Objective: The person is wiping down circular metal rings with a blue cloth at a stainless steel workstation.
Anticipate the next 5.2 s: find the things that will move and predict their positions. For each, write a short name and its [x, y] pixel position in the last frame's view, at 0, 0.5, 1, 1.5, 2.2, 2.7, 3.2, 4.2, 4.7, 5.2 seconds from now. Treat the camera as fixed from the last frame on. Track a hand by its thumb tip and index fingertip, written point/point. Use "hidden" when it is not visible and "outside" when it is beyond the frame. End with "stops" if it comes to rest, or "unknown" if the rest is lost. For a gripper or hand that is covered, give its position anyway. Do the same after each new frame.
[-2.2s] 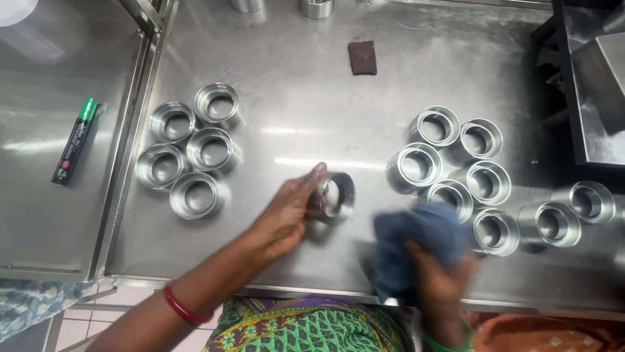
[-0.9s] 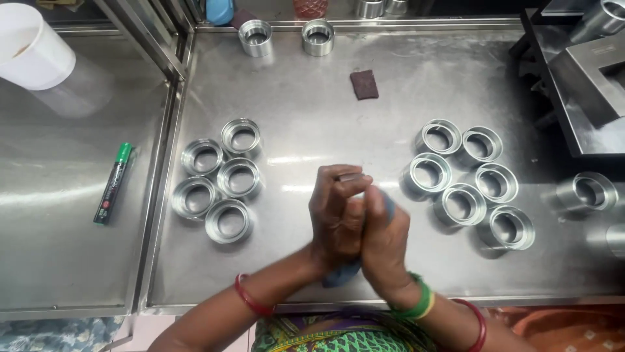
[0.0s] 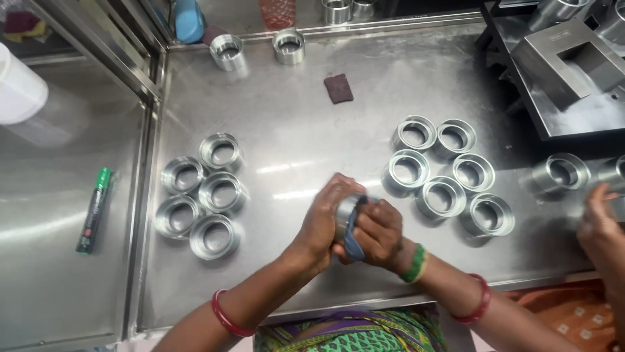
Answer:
blue cloth: [353, 235] [368, 222] [389, 206] [380, 213] [373, 235] [364, 240] [360, 247] [390, 244] [394, 237] [379, 230]
metal ring: [348, 217] [352, 217] [372, 186] [369, 185] [367, 210] [358, 205] [351, 198] [368, 203] [359, 207] [334, 224]
left hand: [345, 180]/[356, 184] [341, 179]/[359, 189] [357, 177]/[363, 170] [348, 165]/[361, 165] [353, 177]/[367, 186] [354, 181]/[360, 183] [347, 183]/[349, 178] [358, 201]/[363, 182] [355, 204]/[357, 177] [335, 220]/[351, 199]
right hand: [342, 236]/[358, 231] [345, 240]/[371, 227] [370, 191]/[376, 198] [353, 214]/[373, 206] [343, 241]/[356, 218] [359, 210]/[362, 208] [363, 195]/[356, 204] [361, 240]/[388, 209] [369, 235]/[399, 203] [371, 237]/[387, 198]

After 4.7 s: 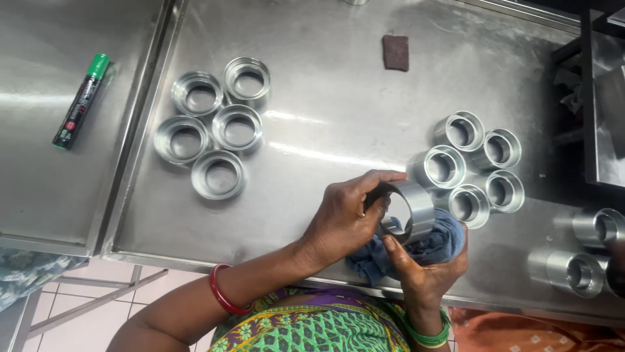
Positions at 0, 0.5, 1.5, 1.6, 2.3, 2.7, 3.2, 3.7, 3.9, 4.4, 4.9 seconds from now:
blue cloth: [415, 246] [403, 234] [398, 228] [419, 238] [360, 277] [337, 270] [442, 252] [496, 308] [522, 295] [445, 236] [405, 239]
metal ring: [402, 210] [376, 226] [345, 205] [348, 202] [406, 194] [369, 187] [291, 128] [287, 113] stops
metal ring: [443, 167] [443, 167] [443, 167] [443, 167] [443, 167] [443, 167] [443, 167] [437, 185] [419, 185] [425, 224] [356, 201]
left hand: [386, 199]/[399, 171] [366, 214]/[383, 193] [373, 176]/[379, 181] [375, 172]/[381, 176] [408, 218]/[417, 186] [375, 183]/[371, 167] [318, 141]/[318, 111] [432, 199]/[434, 198] [427, 218]/[426, 202] [421, 190]/[430, 210] [348, 174]/[354, 171]
right hand: [388, 236]/[430, 211] [394, 241]/[421, 203] [424, 253]/[422, 237] [433, 262]/[426, 235] [398, 213]/[416, 197] [375, 199]/[372, 217] [531, 278]/[524, 249] [530, 259]/[527, 232] [564, 302]/[568, 268] [468, 206]/[445, 208] [377, 195]/[371, 207]

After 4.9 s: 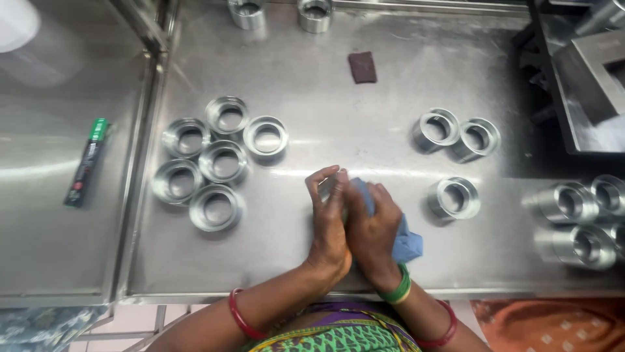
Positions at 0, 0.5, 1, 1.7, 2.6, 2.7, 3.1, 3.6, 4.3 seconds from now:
blue cloth: [391, 227] [355, 248] [455, 210] [409, 242] [409, 224] [405, 222] [421, 217] [424, 188] [399, 210]
metal ring: [342, 200] [361, 178] [427, 172] [456, 159] [410, 178] [409, 179] [419, 184] [403, 199] [394, 178]
left hand: [326, 175]/[334, 172] [358, 183]/[370, 158] [428, 175]/[426, 159] [449, 171]/[442, 141] [388, 162]/[407, 150] [398, 171]/[404, 147] [396, 177]/[410, 147] [415, 222]/[394, 203] [364, 144]/[381, 145]
right hand: [355, 189]/[355, 203] [379, 166]/[373, 188] [423, 188]/[410, 189] [438, 160]/[415, 177] [387, 203]/[421, 170] [393, 200]/[427, 173] [404, 203]/[445, 181] [425, 197]/[429, 173] [392, 191]/[403, 163]

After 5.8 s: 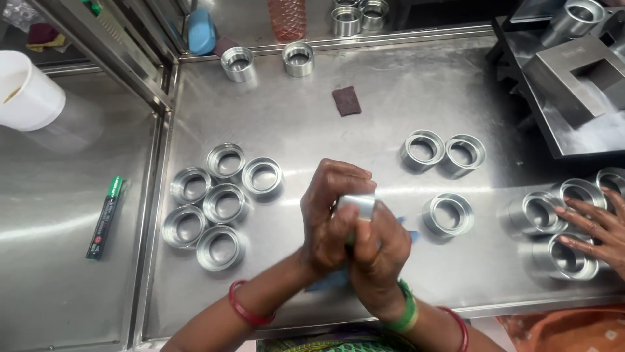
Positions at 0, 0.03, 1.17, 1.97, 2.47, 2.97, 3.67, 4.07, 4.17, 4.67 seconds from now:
blue cloth: [337, 279] [330, 283] [365, 302] [305, 334] [301, 328] [321, 307] [336, 272] [334, 258] [335, 252] [328, 259]
metal ring: [355, 207] [356, 210] [256, 200] [224, 188] [224, 188] [237, 193] [128, 209] [90, 205] [95, 206] [62, 183]
bunch of metal rings: hidden hidden hidden [219, 235] [219, 235] [238, 228] [123, 265] [67, 252] [71, 254] [40, 227]
metal ring: [219, 247] [219, 247] [219, 247] [185, 231] [191, 213] [197, 216] hidden hidden hidden hidden
black marker with green cap: [104, 218] [104, 218] [104, 218] [104, 218] [104, 218] [104, 218] [104, 218] [104, 218] [104, 218] [46, 175]
left hand: [352, 204]/[364, 192] [348, 211]/[360, 190] [266, 194]/[246, 164] [226, 239]/[203, 204] [212, 243]/[237, 196] [238, 228]/[266, 218] [135, 249]/[138, 222] [96, 241]/[100, 217] [99, 244]/[104, 219] [74, 221]/[75, 197]
right hand: [346, 239]/[349, 225] [351, 230]/[351, 219] [437, 272]/[397, 239] [281, 266]/[251, 228] outside/[319, 335] [332, 322]/[326, 305] [336, 269]/[337, 253] [326, 253]/[330, 240] [325, 249]/[330, 237] [322, 257]/[325, 248]

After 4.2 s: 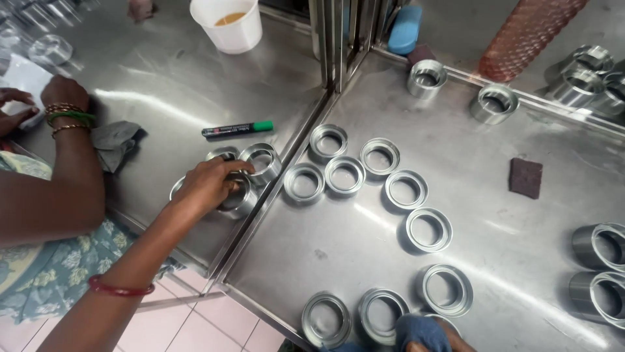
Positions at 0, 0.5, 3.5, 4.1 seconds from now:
blue cloth: [415, 334] [404, 335] hidden outside
metal ring: [405, 191] [405, 191] [405, 191] [402, 219]
metal ring: [259, 161] [245, 126] hidden hidden
bunch of metal rings: [221, 184] [211, 147] [224, 79] [224, 79]
metal ring: [428, 230] [428, 230] [428, 230] [433, 244]
black marker with green cap: [237, 129] [236, 109] [233, 50] [233, 50]
left hand: [238, 186]/[252, 168] [231, 154]/[241, 137] [313, 127]/[318, 114] [415, 254]/[424, 242]
right hand: [409, 325]/[416, 313] [401, 330]/[404, 320] unknown

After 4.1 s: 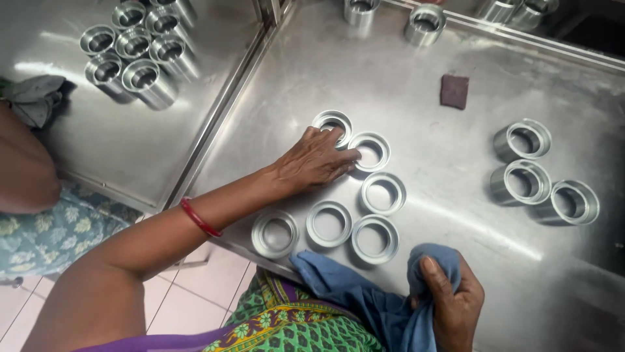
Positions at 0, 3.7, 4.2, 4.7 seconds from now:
blue cloth: [381, 298] hidden [413, 293] [480, 325]
metal ring: hidden [157, 47] [465, 216] [568, 276]
left hand: [357, 167]/[366, 156] [124, 37]/[147, 17] [449, 203]/[470, 191] [549, 270]/[588, 258]

